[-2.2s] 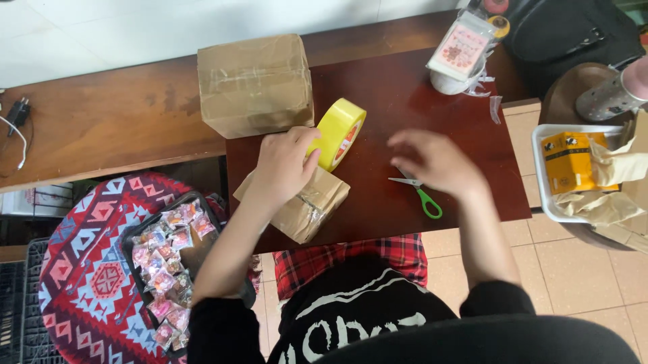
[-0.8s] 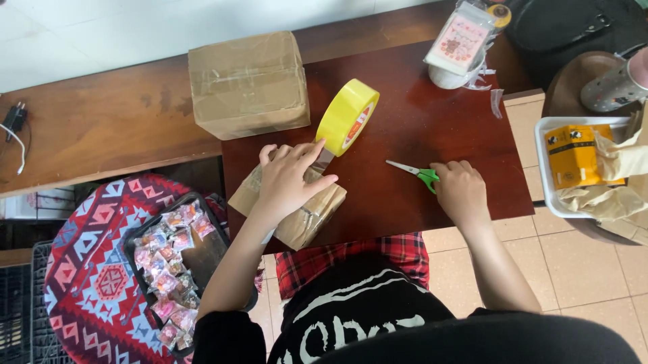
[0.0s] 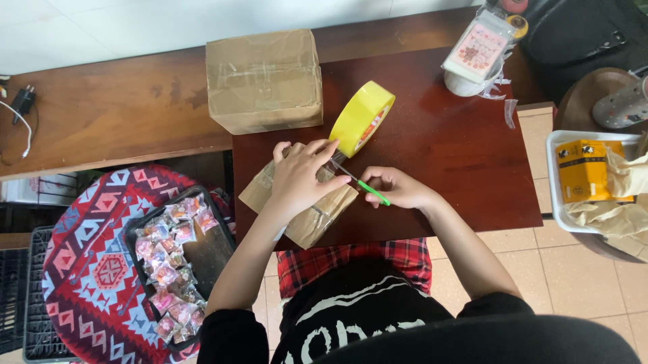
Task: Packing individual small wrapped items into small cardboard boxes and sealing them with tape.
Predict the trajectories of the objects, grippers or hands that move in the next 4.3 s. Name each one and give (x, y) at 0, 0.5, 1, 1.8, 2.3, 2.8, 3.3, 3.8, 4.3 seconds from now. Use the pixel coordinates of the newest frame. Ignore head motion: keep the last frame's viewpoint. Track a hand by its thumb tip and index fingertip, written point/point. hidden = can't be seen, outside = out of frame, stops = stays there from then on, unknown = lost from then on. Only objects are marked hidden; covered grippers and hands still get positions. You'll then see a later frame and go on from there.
yellow packing tape roll: (362, 119) (362, 119) (362, 119) (362, 119) (362, 119) (363, 122) (389, 112) (388, 111) (372, 115)
green-handled scissors: (360, 183) (380, 200) (409, 170) stops
left hand: (348, 181)/(334, 142) (349, 183)/(335, 141) (349, 180)/(333, 137) (331, 165)/(334, 134) (331, 164)/(333, 133) (328, 167)/(324, 131) (332, 172)/(326, 162) (344, 180)/(328, 180) (319, 263)/(280, 173)
right hand: (365, 199)/(364, 193) (390, 217)/(377, 205) (397, 164)/(408, 149) (341, 163)/(348, 147) (352, 159)/(363, 146) (349, 144)/(357, 126) (385, 128)/(387, 116) (383, 127)/(384, 118) (368, 143)/(377, 114)

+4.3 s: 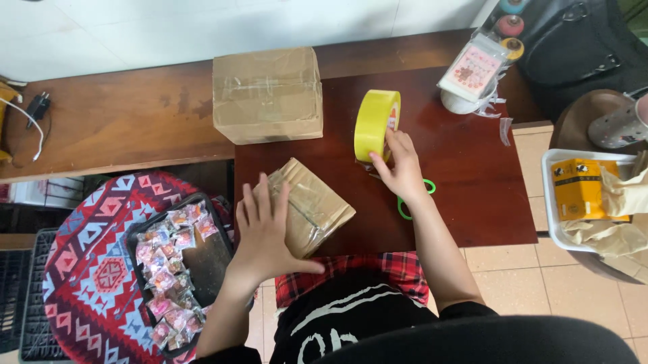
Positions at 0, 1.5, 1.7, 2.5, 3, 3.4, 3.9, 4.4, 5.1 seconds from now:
yellow packing tape roll: (377, 125) (378, 116) (382, 111) (387, 93) stops
small taped cardboard box: (302, 208) (256, 57) stops
left hand: (321, 270)/(285, 180) (369, 165)/(370, 130) (374, 164)/(351, 128) (618, 271)/outside (585, 242)/(596, 227) (582, 234)/(607, 221) (590, 238)/(610, 220) (604, 242)/(637, 231) (616, 220)/(612, 220)
right hand: (372, 153)/(382, 125) (382, 149)/(373, 131) (388, 144)/(378, 127) outside (643, 221)/(635, 237) outside outside outside outside

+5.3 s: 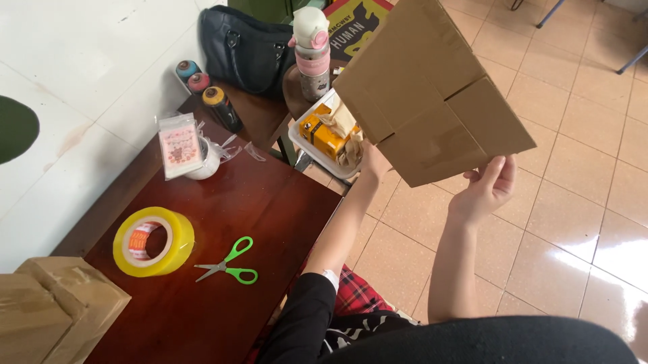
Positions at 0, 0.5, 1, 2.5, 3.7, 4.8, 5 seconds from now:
plain folding cardboard box: (430, 96) (421, 100) (235, 188) (174, 322) (157, 320) (149, 326) (154, 323)
left hand: (393, 147)/(389, 140) (390, 180)/(372, 167) (159, 305)/(127, 293) outside outside outside outside
right hand: (502, 156)/(498, 147) (497, 168)/(494, 158) (306, 180)/(300, 174) (168, 291)/(164, 269) (167, 295)/(164, 274) (149, 358)/(137, 331) (153, 353)/(143, 333)

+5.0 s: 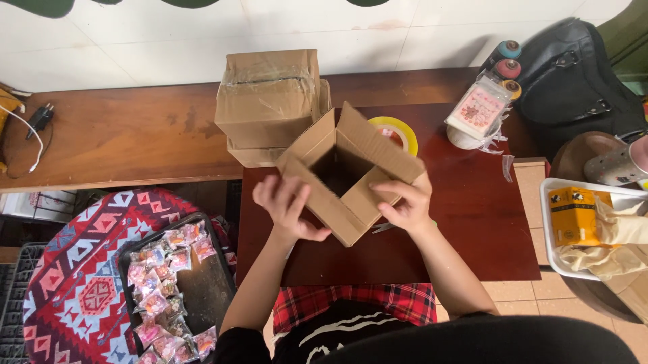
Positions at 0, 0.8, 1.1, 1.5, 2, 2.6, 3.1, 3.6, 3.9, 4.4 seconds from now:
plain folding cardboard box: (346, 176) (334, 183) (333, 181) (342, 175) (344, 185) (337, 197) (328, 194) (388, 169) (378, 171) (372, 182)
left hand: (331, 226)/(304, 181) (329, 229)/(305, 178) (329, 226)/(284, 175) (289, 220)/(282, 162) (289, 231)/(291, 208) (306, 200)/(307, 185) (290, 197)/(292, 179) (294, 194)/(293, 165) (299, 189)/(303, 180) (340, 219)/(333, 195)
right hand: (375, 202)/(376, 183) (374, 222)/(370, 188) (367, 208)/(368, 192) (406, 174)/(417, 168) (393, 175)/(382, 164) (393, 209)/(382, 187) (329, 271)/(331, 214) (449, 163)/(428, 139) (439, 150)/(413, 139) (420, 157)/(393, 146)

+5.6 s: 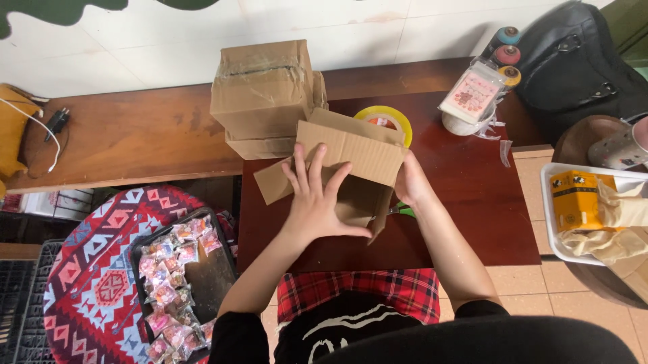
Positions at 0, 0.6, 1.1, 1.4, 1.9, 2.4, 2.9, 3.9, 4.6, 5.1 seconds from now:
yellow packing tape roll: (383, 123) (383, 123) (383, 123) (383, 123) (383, 123) (383, 139) (384, 140) (338, 152) (340, 157) (312, 163)
plain folding cardboard box: (346, 170) (345, 173) (322, 195) (314, 213) (321, 209) (327, 209) (328, 208) (338, 207) stops
left hand: (368, 235)/(348, 163) (378, 228)/(336, 185) (269, 214)/(272, 201) (263, 223)/(262, 208) (321, 232)/(322, 205) (342, 225)/(330, 203) (342, 222)/(332, 203) (339, 225)/(324, 212) (282, 190)/(286, 184) (238, 194)/(232, 194)
right hand: (400, 143)/(380, 136) (395, 171)/(379, 141) (361, 219)/(360, 177) (343, 250)/(333, 217) (355, 246)/(340, 221) (403, 131)/(422, 125) (401, 136)/(423, 128) (361, 166)/(357, 157) (360, 173)/(357, 162) (354, 171)/(348, 144)

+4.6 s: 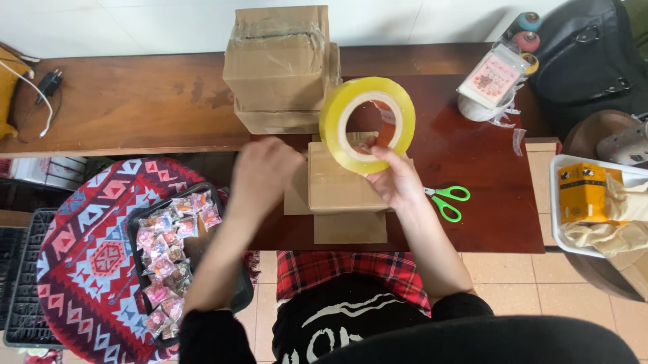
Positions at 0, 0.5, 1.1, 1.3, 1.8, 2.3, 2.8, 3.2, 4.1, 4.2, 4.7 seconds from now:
yellow packing tape roll: (368, 125) (339, 130) (364, 136) (354, 136) (354, 139) (349, 143) (401, 147) (465, 153) (482, 144) (480, 142) (484, 136)
plain folding cardboard box: (349, 182) (349, 182) (349, 182) (349, 182) (349, 182) (350, 187) (364, 181) (364, 177) (367, 174) (365, 173) (371, 171)
left hand: (293, 164)/(297, 158) (247, 166)/(241, 165) (293, 185)/(291, 184) (280, 178)/(276, 181) (302, 192)/(304, 187) (348, 211)/(331, 141) (351, 211)/(331, 143) (351, 212)/(332, 144) (346, 211)/(331, 144) (344, 210)/(330, 143) (444, 191)/(477, 128)
right hand: (373, 152)/(371, 141) (368, 148)/(363, 121) (394, 144)/(408, 105) (386, 143)/(404, 110) (385, 147)/(403, 113) (371, 149)/(392, 111) (423, 149)/(440, 110) (489, 161)/(501, 119) (490, 142)/(501, 119) (486, 140)/(508, 116) (479, 142)/(504, 121)

